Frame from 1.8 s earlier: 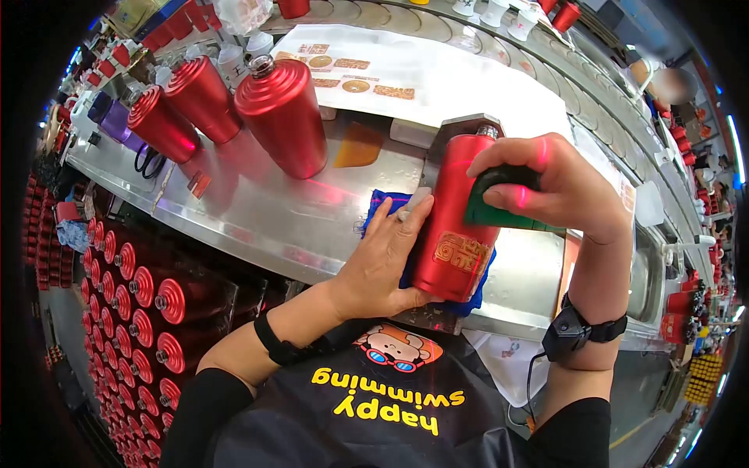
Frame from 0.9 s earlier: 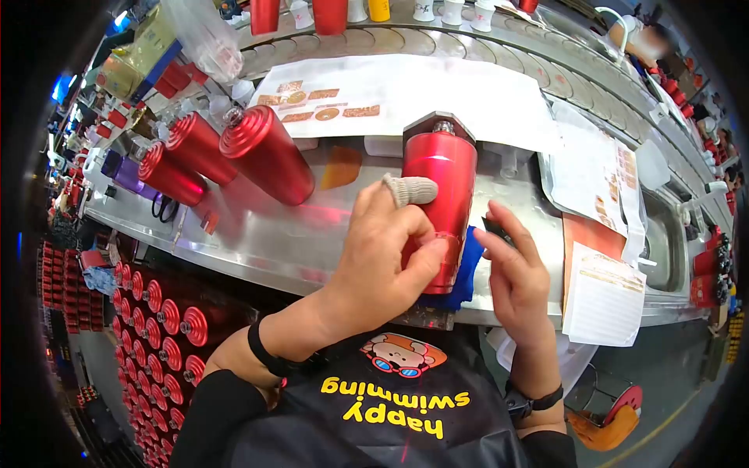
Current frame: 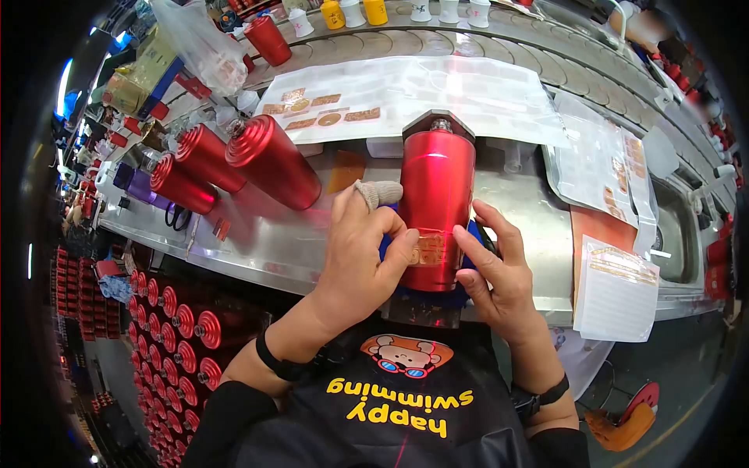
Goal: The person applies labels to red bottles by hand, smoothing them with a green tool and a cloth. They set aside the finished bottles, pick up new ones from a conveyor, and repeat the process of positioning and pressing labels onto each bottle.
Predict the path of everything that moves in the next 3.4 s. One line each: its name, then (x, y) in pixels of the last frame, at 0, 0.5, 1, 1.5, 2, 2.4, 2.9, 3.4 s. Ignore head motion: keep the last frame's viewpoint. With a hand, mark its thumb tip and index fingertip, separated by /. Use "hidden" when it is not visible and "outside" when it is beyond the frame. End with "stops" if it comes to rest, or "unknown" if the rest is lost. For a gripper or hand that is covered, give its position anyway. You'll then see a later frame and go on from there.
green scraper: (488, 239) (484, 245) (478, 243) (485, 252) (481, 253) hidden hidden hidden
left hand: (412, 234)/(395, 233) (413, 228)/(394, 230) (405, 236)/(393, 237) (405, 240)/(393, 239) (411, 232)/(389, 224) (414, 238)/(392, 219) (417, 236)/(392, 211) (412, 237)/(392, 191)
right hand: (452, 276)/(453, 234) (452, 278)/(452, 238) (449, 278)/(450, 237) (450, 283)/(450, 243) (447, 283)/(445, 245) (449, 283)/(445, 248) (448, 282)/(446, 246) (452, 280)/(452, 242)

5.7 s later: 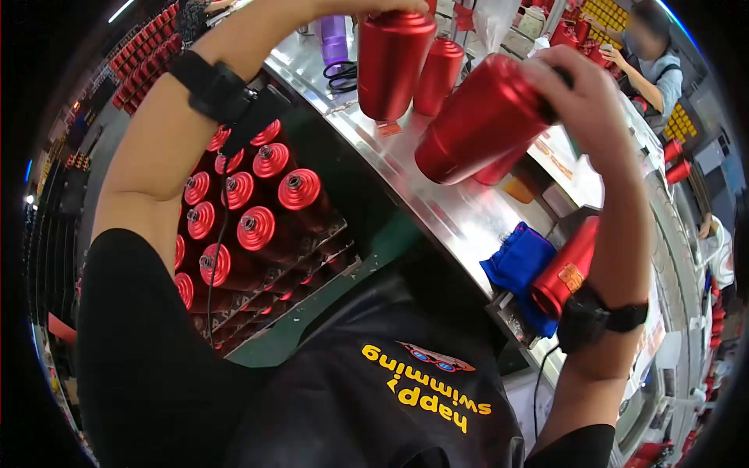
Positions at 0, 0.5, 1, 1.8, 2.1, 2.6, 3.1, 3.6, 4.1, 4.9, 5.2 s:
red bottle with gold lettering: (570, 269) (570, 269) (570, 269) (563, 266) (561, 269) (561, 269) (561, 268) (567, 268) (566, 269) (554, 264) (552, 264)
plain red bottle: (391, 64) (404, 88) (408, 85) stops
plain red bottle: (482, 119) (449, 125) (453, 116) stops
left hand: (419, 4)/outside (421, 49)/(412, 45) (449, 36)/(441, 25) (577, 258)/(577, 230) (575, 268)/(568, 234) (571, 269)/(569, 232) (548, 313)/(582, 263) (548, 310)/(575, 245) (541, 309)/(569, 246) (537, 309)/(570, 241) (536, 311)/(564, 240)
right hand: (525, 68)/(532, 66) (451, 77)/(460, 81) (541, 98)/(539, 83) (594, 299)/(614, 279) (575, 304)/(596, 284) (570, 300)/(595, 281) (567, 304)/(593, 284) (571, 307)/(594, 286) (562, 308)/(590, 286) (559, 315)/(588, 294) (569, 315)/(594, 297)

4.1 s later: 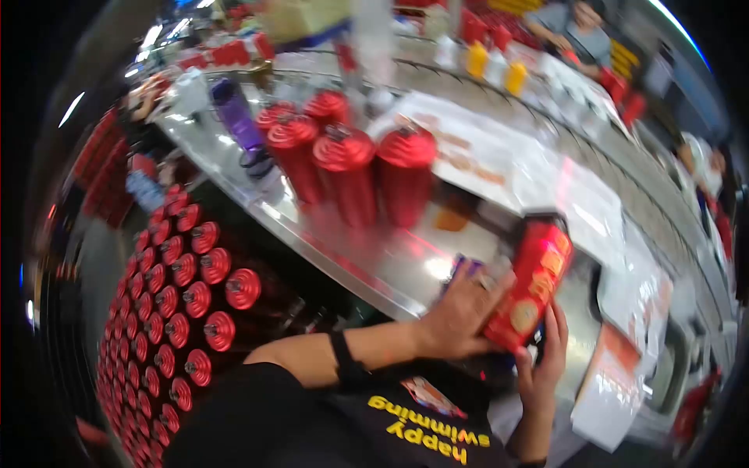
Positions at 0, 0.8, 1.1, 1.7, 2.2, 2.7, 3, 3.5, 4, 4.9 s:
left hand: (498, 348)/(509, 275) (493, 349)/(509, 270) (493, 351)/(504, 269) (507, 324)/(509, 268) (529, 309)/(541, 304) (505, 296)/(510, 261) (520, 314)/(509, 254) (518, 314)/(508, 252) (515, 322)/(507, 252) (524, 297)/(514, 236)
right hand: (517, 346)/(549, 308) (518, 350)/(548, 318) (533, 345)/(558, 317) (560, 326)/(560, 316) (565, 328)/(568, 309) (534, 324)/(539, 325) (535, 323)/(539, 325) (535, 321)/(540, 325) (533, 323)/(539, 326) (556, 327)/(557, 317)

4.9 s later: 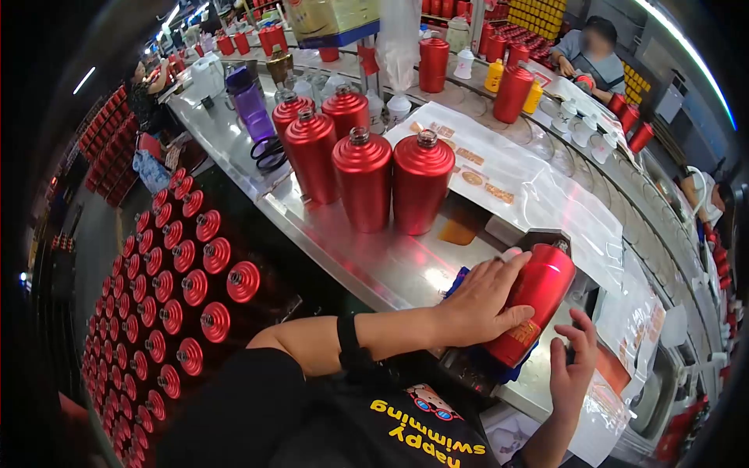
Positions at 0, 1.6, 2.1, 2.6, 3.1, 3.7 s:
red bottle with gold lettering: (530, 303) (501, 312) stops
gold label decal: (525, 332) hidden (493, 334) stops
plain red bottle: (433, 63) hidden hidden (295, 182) (247, 175) (263, 174)
plain red bottle: (511, 92) hidden hidden (478, 216) (386, 243) (383, 239)
plain red bottle: hidden hidden hidden hidden (516, 181) (596, 179)

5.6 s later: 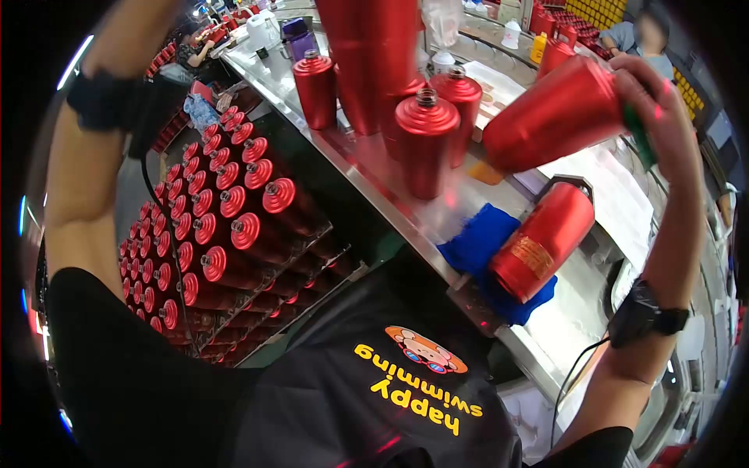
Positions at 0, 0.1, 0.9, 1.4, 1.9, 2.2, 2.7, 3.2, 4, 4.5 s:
green scraper: hidden (601, 139) (603, 149) (604, 156) hidden hidden hidden (502, 127) (570, 232) (585, 267)
plain red bottle: hidden (320, 62) (345, 117) (350, 112) (346, 99) stops
plain red bottle: hidden (524, 129) (487, 140) (497, 138) stops
plain red bottle: hidden hidden (621, 97) (621, 97) (687, 192) (691, 214) (700, 183) (422, 140) (365, 143) (364, 144)

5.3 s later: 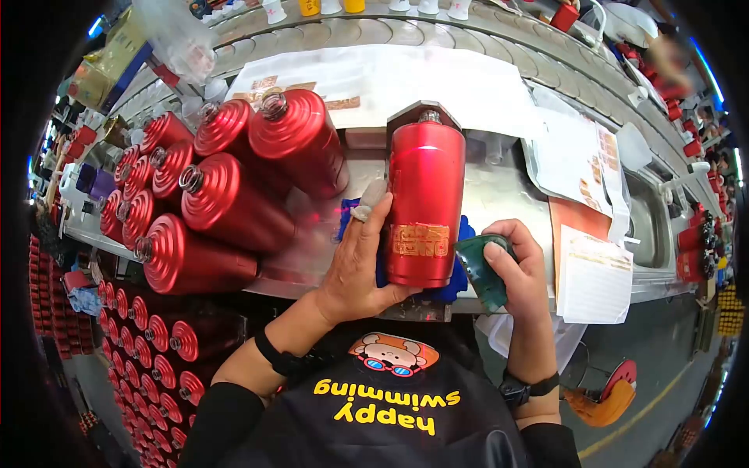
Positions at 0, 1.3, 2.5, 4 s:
green scraper: (485, 268) (464, 262) (459, 237) (429, 300)
gold label decal: (420, 240) (420, 240) (405, 243) (411, 242)
left hand: (420, 290)/(385, 194) (417, 288)/(411, 199) (391, 251)/(373, 192) (405, 283)/(384, 223)
right hand: (486, 246)/(484, 235) (465, 248)/(459, 231) (427, 245)/(436, 244) (439, 289)/(433, 270)

